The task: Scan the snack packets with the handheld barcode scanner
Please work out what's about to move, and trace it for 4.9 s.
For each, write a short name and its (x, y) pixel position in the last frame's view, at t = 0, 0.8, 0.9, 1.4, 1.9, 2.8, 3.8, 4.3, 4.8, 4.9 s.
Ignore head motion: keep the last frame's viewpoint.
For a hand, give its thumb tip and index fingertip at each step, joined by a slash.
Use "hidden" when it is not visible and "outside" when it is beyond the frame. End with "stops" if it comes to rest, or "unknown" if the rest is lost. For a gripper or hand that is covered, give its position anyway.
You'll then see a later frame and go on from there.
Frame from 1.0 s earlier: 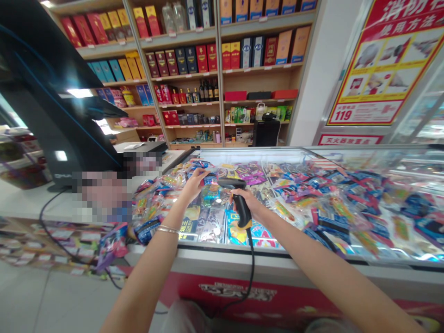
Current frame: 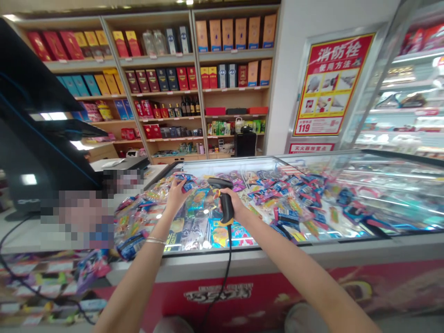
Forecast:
black and yellow barcode scanner: (225, 196) (337, 198) (335, 200) (332, 202) (288, 203) (214, 205) (213, 206) (214, 206) (217, 203) (217, 202)
blue and pink snack packet: (185, 184) (267, 188) (264, 188) (264, 190) hidden hidden hidden hidden hidden hidden
clear packet with yellow snack: hidden hidden hidden hidden hidden hidden (182, 196) (189, 197) (194, 195) (194, 195)
left hand: (193, 188)/(189, 181) (273, 190)/(269, 181) (271, 191)/(266, 182) (271, 193)/(264, 183) (262, 181)/(254, 172) (160, 188)/(156, 180) (186, 195)/(181, 189) (188, 198)/(185, 193) (197, 198)/(198, 185) (197, 198)/(199, 185)
right hand: (221, 191)/(218, 195) (334, 191)/(326, 192) (333, 194)/(328, 194) (327, 195)/(323, 196) unknown

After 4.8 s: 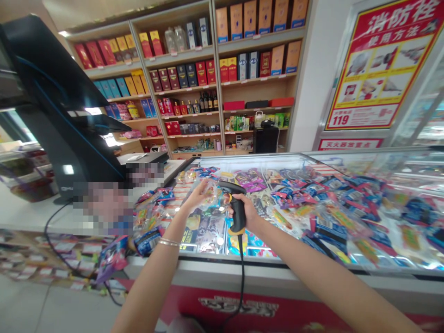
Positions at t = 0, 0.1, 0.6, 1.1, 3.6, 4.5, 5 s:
left hand: (214, 196)/(215, 182) (213, 197)/(216, 182) (215, 199)/(219, 183) (214, 198)/(218, 183) (214, 195)/(212, 196) (216, 195)/(217, 194) (217, 188)/(219, 189)

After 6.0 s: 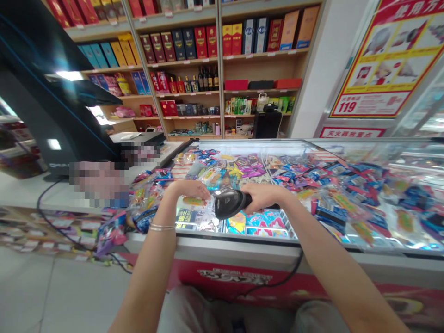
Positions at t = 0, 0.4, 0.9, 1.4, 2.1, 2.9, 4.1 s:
black and yellow barcode scanner: (236, 202) (241, 198) (241, 196) (238, 187) (231, 181) (232, 183) (234, 180)
clear packet with yellow snack: (195, 202) (195, 202) (195, 203) (194, 176) (190, 163) (201, 165) (206, 162)
left hand: (206, 201)/(205, 204) (207, 202)/(207, 203) (204, 206)/(214, 199) (203, 183)/(203, 177) (189, 154)/(189, 154) (204, 160)/(200, 156) (215, 166)/(208, 158)
right hand: (247, 213)/(248, 211) (252, 210)/(252, 207) (250, 207)/(246, 205) (245, 201)/(247, 199) (229, 192)/(233, 192) (228, 192)/(235, 195) (232, 188)/(237, 194)

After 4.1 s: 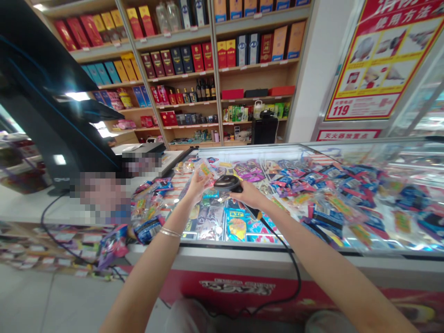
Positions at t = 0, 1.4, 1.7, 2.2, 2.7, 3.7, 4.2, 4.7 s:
black and yellow barcode scanner: (232, 187) (406, 225) (391, 221) (388, 219) (326, 180) (244, 194) (243, 195) (241, 198)
clear packet with yellow snack: (205, 170) (301, 167) (304, 178) (302, 182) hidden hidden hidden hidden
left hand: (214, 174)/(206, 166) (303, 175)/(296, 162) (303, 183)/(305, 176) (302, 181)/(303, 175) (203, 166)/(202, 162) (206, 181)/(199, 176) (200, 170)/(197, 171) (200, 169)/(200, 170)
right hand: (231, 196)/(235, 201) (396, 212)/(383, 215) (384, 209)/(375, 215) (383, 207)/(375, 212) (315, 173)/(312, 179) (236, 188)/(236, 194) (235, 190)/(235, 195) (231, 195)/(234, 200)

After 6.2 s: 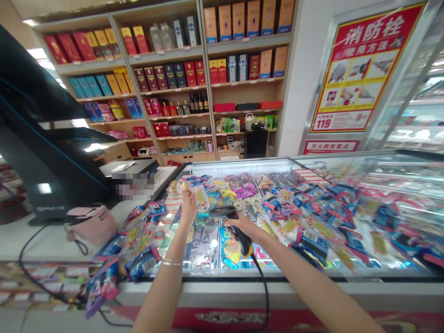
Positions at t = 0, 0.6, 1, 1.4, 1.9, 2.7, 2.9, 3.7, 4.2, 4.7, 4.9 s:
black and yellow barcode scanner: (234, 227) (237, 222) (328, 218) (388, 236) (375, 239) (383, 226) (337, 215) (227, 217) stops
clear packet with yellow snack: (201, 198) (198, 197) (246, 189) (289, 191) (294, 195) hidden hidden hidden hidden hidden hidden
blue and pink snack packet: hidden hidden hidden hidden hidden hidden hidden (199, 191) (199, 194) (205, 193) (208, 193)
left hand: (196, 192)/(192, 192) (200, 192)/(192, 193) (254, 192)/(243, 187) (303, 200)/(293, 190) (306, 207)/(300, 198) (293, 197)/(286, 186) (251, 192)/(249, 185) (201, 193)/(199, 186) (206, 199)/(198, 194) (202, 200)/(204, 189) (203, 200)/(211, 189)
right hand: (226, 224)/(227, 227) (229, 218)/(229, 220) (319, 210)/(315, 212) (378, 226)/(368, 225) (367, 226)/(356, 227) (378, 217)/(363, 215) (330, 207)/(320, 205) (223, 210)/(219, 213) (222, 210)/(219, 213) (221, 209)/(220, 213) (220, 209)/(217, 208)

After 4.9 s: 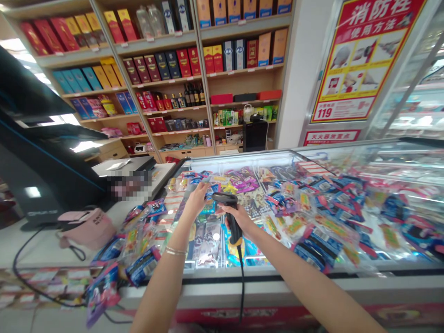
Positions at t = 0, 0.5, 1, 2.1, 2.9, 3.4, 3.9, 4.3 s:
left hand: (204, 198)/(212, 186) (208, 199)/(217, 185) (207, 199)/(216, 185) (213, 187)/(210, 185) (213, 186)/(214, 188) (207, 184)/(212, 188) unknown

